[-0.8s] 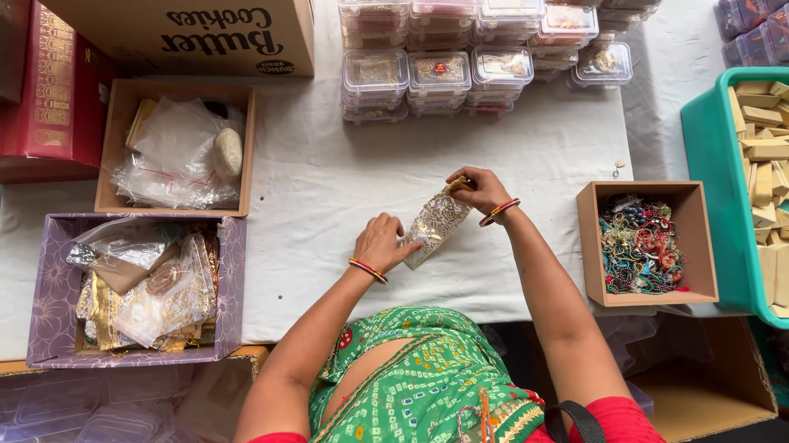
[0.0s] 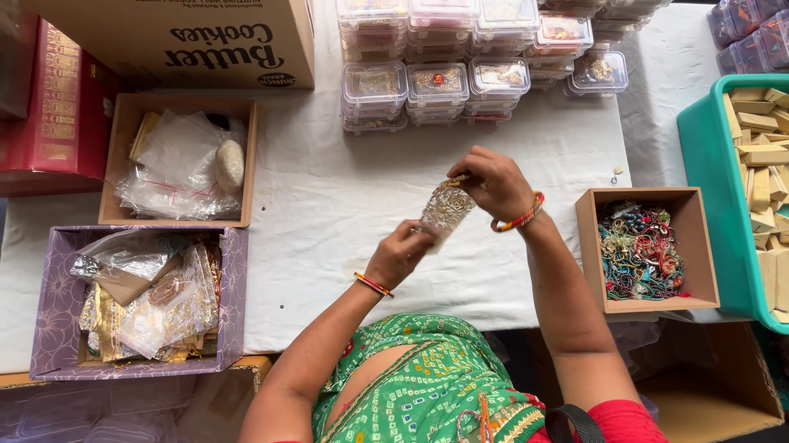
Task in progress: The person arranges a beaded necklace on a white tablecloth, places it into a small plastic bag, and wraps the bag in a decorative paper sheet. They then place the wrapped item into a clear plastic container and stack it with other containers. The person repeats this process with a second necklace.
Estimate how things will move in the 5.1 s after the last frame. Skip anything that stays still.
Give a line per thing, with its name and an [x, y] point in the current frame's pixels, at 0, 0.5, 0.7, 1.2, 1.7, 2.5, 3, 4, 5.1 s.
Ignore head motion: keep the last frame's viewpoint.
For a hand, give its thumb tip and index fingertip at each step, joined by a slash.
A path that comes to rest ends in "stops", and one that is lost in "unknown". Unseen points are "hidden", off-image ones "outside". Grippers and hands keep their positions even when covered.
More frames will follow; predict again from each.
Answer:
gold-patterned foil pouch: [445, 212] [425, 229] [423, 230] [424, 236] [433, 223] [415, 249] [417, 238] [508, 218] [435, 220]
left hand: [433, 250]/[436, 236] [411, 219]/[409, 214] [409, 220]/[394, 204] [399, 232]/[418, 227] [413, 229]/[421, 230] [408, 247]/[404, 230] [421, 242]/[402, 229] [506, 255]/[525, 253] [427, 220]/[425, 206]
right hand: [457, 184]/[453, 174] [434, 265]/[427, 260] [423, 270]/[417, 264] [471, 237]/[469, 234] [438, 232]/[436, 221] [426, 253]/[425, 250] [425, 267]/[419, 258] [525, 219]/[499, 218] [465, 202]/[442, 205]

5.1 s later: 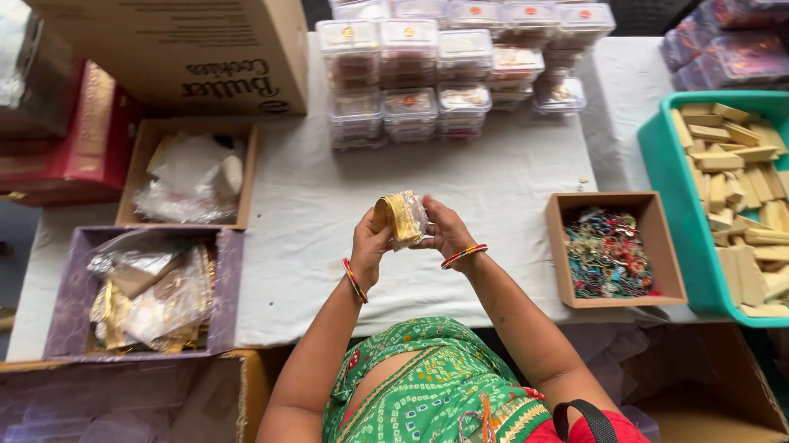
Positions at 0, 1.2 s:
gold-patterned foil pouch: [403, 219] [367, 234]
left hand: [396, 219]/[396, 208] [346, 230]/[354, 205]
right hand: [425, 199]/[409, 205] [377, 229]/[381, 218]

